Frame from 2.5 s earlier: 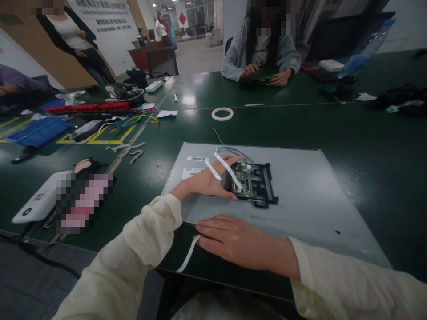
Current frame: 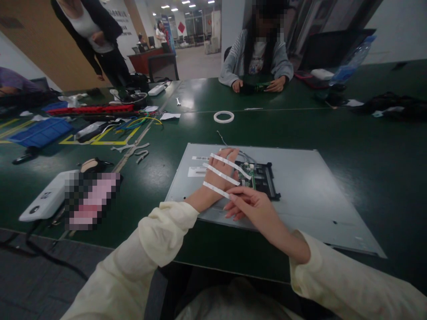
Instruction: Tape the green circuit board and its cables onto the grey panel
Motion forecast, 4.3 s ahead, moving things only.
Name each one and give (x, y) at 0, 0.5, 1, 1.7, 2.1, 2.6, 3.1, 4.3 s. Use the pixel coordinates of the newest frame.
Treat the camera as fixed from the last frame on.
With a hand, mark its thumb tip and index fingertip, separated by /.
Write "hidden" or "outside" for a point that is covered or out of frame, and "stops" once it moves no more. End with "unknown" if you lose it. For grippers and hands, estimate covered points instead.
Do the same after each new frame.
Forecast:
green circuit board in black bracket with cables: (250, 180) (251, 179) (251, 179) (248, 180) (247, 179) (248, 184) (248, 188) (252, 182)
white tape strip: (232, 164) (233, 165) (233, 165) (217, 151) (209, 146) stops
white tape strip: (222, 174) (222, 175) (222, 175) (206, 161) (199, 156) stops
white tape strip: (217, 190) (211, 194) (211, 189) (206, 178) (199, 173) stops
left hand: (234, 172)/(239, 151) (236, 173)/(241, 152) (236, 173)/(240, 152) (221, 160)/(224, 141) (214, 154)/(215, 137) (214, 155)/(216, 138) (212, 153)/(216, 136) (211, 153)/(214, 136)
right hand: (228, 197)/(226, 197) (229, 205)/(214, 197) (228, 204)/(213, 194) (260, 172)/(250, 167) (271, 170)/(266, 163) (274, 170)/(275, 173) (271, 169)/(272, 172) (275, 170)/(276, 158)

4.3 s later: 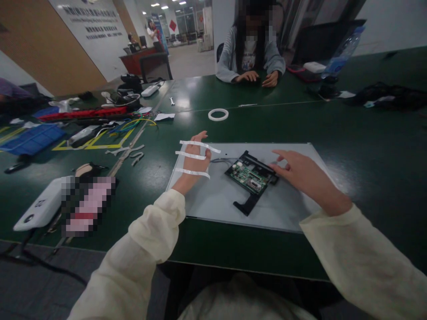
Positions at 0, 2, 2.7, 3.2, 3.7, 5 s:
green circuit board in black bracket with cables: (248, 178) (259, 175) (257, 173) (255, 170) (255, 170) (252, 172)
white tape strip: (200, 144) (167, 130) (178, 136) (177, 136) (197, 161) (177, 135)
white tape strip: (191, 156) (157, 141) (162, 141) (160, 140) hidden (157, 138)
white tape strip: (192, 172) (161, 156) (159, 156) (154, 155) (165, 161) (147, 155)
left hand: (205, 152)/(208, 134) (175, 136)/(173, 133) (187, 145)/(188, 134) (187, 143)/(190, 132) (199, 176)/(209, 161) (187, 146)/(188, 128)
right hand: (270, 165)/(271, 153) (270, 157)/(270, 149) (261, 188)/(257, 155) (260, 185)/(257, 154) (260, 185)/(258, 153) (265, 173)/(261, 150)

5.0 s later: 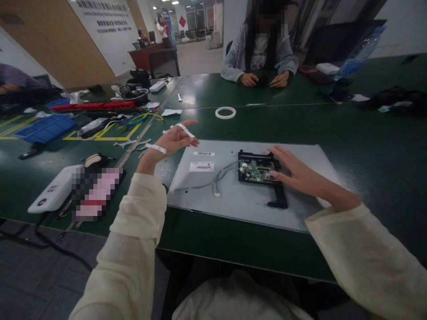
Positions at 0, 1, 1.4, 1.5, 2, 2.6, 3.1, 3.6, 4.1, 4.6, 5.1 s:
green circuit board in black bracket with cables: (258, 171) (258, 168) (266, 166) stops
white tape strip: (185, 130) (242, 136) (257, 158) (257, 159) (252, 155) (263, 150) (272, 152) (271, 154) stops
white tape strip: (166, 132) (225, 144) (245, 164) (244, 164) (245, 165) (245, 164) (249, 158) stops
white tape strip: (156, 148) (216, 161) (236, 180) (237, 181) (238, 181) (238, 180) (242, 174) stops
left hand: (195, 141)/(197, 123) (250, 152)/(251, 123) (265, 167)/(265, 144) (264, 168)/(264, 145) (263, 166)/(262, 145) (260, 165)/(258, 149) (261, 163)/(262, 147) (261, 162)/(266, 150) (258, 162)/(261, 148) (257, 162)/(262, 151) (258, 163)/(262, 153)
right hand: (271, 173)/(268, 149) (267, 177)/(265, 149) (267, 177)/(265, 149) (267, 176)/(264, 150) (269, 166)/(264, 156) (278, 156)/(278, 155) (281, 156)/(282, 157) (280, 158)/(280, 159) (281, 159)/(280, 158) (282, 161)/(280, 158) (281, 163)/(276, 160)

